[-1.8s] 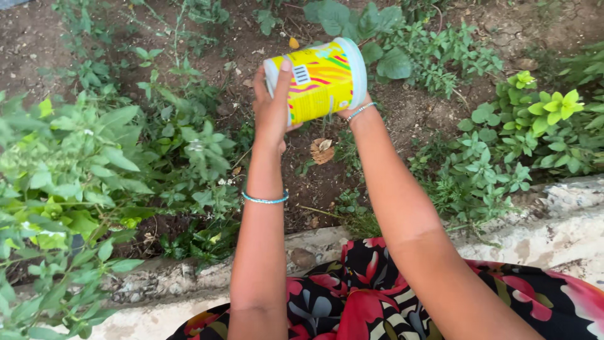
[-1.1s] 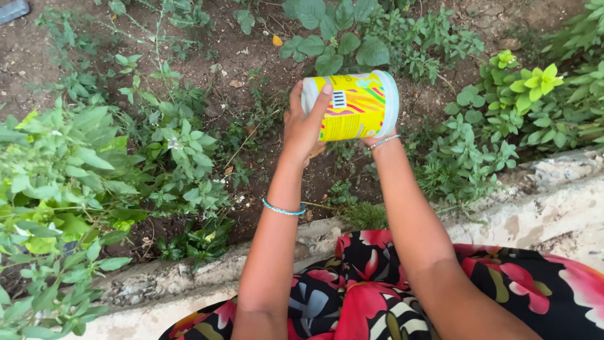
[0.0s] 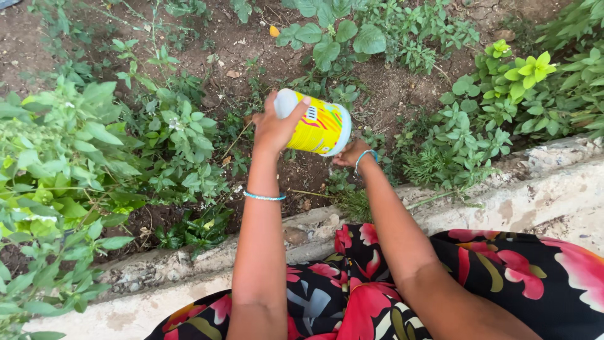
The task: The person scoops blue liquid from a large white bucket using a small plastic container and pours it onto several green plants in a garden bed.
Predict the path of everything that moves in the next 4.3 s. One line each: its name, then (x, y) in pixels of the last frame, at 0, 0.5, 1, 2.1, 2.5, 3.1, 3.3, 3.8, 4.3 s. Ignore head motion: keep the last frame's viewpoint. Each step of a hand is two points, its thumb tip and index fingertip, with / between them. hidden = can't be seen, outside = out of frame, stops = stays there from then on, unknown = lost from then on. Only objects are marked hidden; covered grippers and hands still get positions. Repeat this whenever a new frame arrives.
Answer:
small yellow plastic container: (313, 124) (276, 87) outside outside outside hidden hidden outside outside
left hand: (307, 102)/(271, 90) (248, 87)/(236, 83) outside outside outside outside unknown
right hand: (338, 153)/(336, 151) (318, 94)/(312, 91) outside outside outside unknown

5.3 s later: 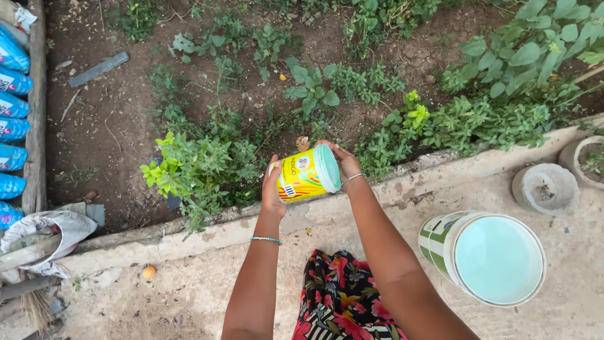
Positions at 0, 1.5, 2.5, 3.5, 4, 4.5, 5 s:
small yellow plastic container: (307, 174) (331, 166) (400, 146) (416, 116) (406, 102) (378, 110) (379, 120)
left hand: (277, 165)/(276, 156) (304, 154)/(301, 145) (381, 127)/(373, 121) (402, 92)/(394, 90) (391, 78)/(384, 77) (360, 88)/(354, 86) (364, 97)/(357, 95)
right hand: (335, 144)/(322, 143) (357, 141)/(345, 140) (421, 127)/(410, 122) (439, 107)/(430, 101) (429, 95)/(419, 90) (400, 98)/(390, 93) (399, 111)/(389, 105)

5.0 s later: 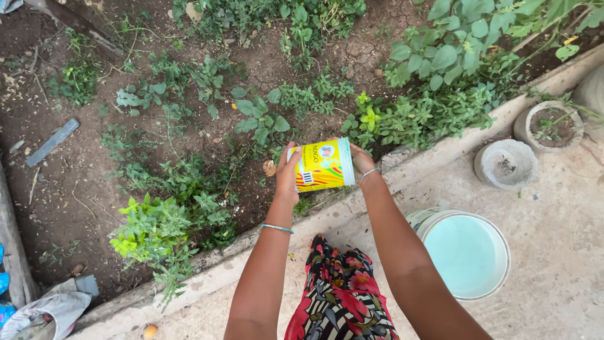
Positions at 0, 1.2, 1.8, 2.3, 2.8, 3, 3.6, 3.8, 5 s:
small yellow plastic container: (322, 165) (343, 153) (345, 145) (350, 141) (352, 136) (349, 133) (334, 141) (341, 147) (420, 220)
left hand: (298, 149)/(294, 142) (321, 136)/(317, 130) (325, 126)/(317, 118) (330, 120)/(320, 111) (333, 116)/(320, 105) (329, 116)/(317, 106) (314, 125)/(302, 116) (328, 130)/(313, 115) (397, 202)/(381, 186)
right hand: (344, 144)/(333, 139) (365, 141)/(361, 130) (367, 136)/(356, 133) (370, 129)/(355, 126) (368, 133)/(357, 130) (367, 134)/(358, 130) (353, 153)/(348, 154) (360, 137)/(345, 137) (441, 229)/(420, 233)

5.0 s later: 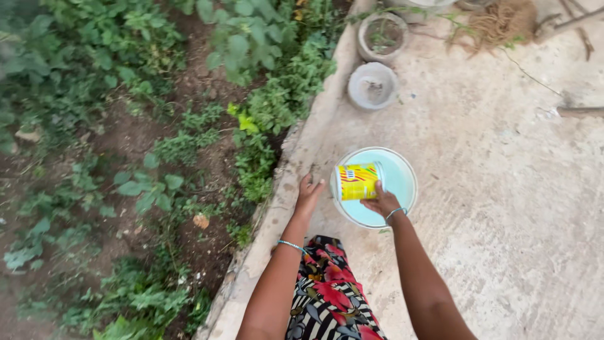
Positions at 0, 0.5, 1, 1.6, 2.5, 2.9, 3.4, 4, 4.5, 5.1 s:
small yellow plastic container: (359, 181) (376, 183) (393, 172) (386, 178) (213, 292) (201, 238) (208, 210) (207, 203) stops
left hand: (323, 182)/(307, 174) (332, 183)/(302, 172) (328, 192)/(299, 182) (297, 221)/(295, 217) (190, 301)/(213, 276) (190, 258)/(197, 237) (196, 230)/(200, 215) (192, 221)/(201, 205) stops
right hand: (378, 180)/(367, 192) (397, 176)/(381, 188) (386, 174)/(398, 178) (383, 198)/(392, 193) (225, 306)/(221, 296) (203, 239)/(198, 235) (194, 176)/(186, 179) (198, 166)/(193, 169) stops

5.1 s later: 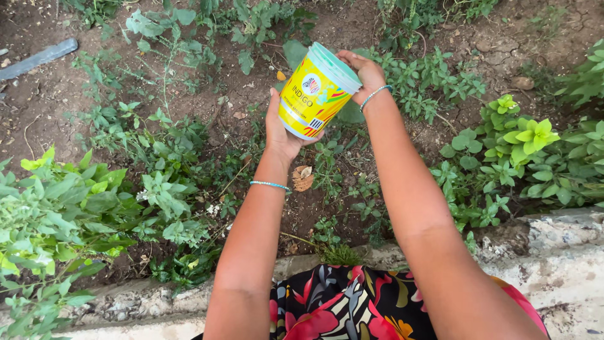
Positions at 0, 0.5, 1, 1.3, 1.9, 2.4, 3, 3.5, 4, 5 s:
small yellow plastic container: (317, 92) (317, 90) (314, 87) (314, 87) (319, 86) (322, 85) (313, 87) (303, 91) (303, 86) (306, 83)
left hand: (269, 89)/(304, 91) (269, 85)/(305, 89) (267, 81)/(301, 85) (267, 80)/(302, 85) (269, 80)/(306, 86) (274, 79)/(308, 85) (266, 81)/(299, 87) (256, 85)/(290, 91) (255, 78)/(289, 86) (259, 73)/(292, 82)
right hand: (352, 54)/(340, 54) (351, 55)/(342, 51) (346, 57)/(343, 47) (346, 56)/(342, 49) (351, 60)/(347, 55) (355, 59)/(352, 55) (345, 59)/(340, 58) (334, 62)/(329, 60) (334, 56)/(333, 53) (342, 52)/(338, 46)

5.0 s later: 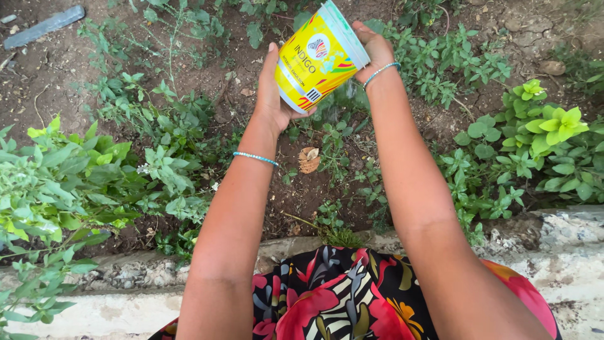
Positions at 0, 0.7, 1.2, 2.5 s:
small yellow plastic container: (319, 59) (316, 69) (401, 57) (429, 50)
left hand: (270, 45)/(304, 58) (271, 84)/(312, 71) (332, 91)/(331, 90) (327, 91)/(329, 97)
right hand: (359, 29)/(355, 22) (340, 60)/(337, 51) (400, 79)/(410, 48) (411, 69)/(415, 49)

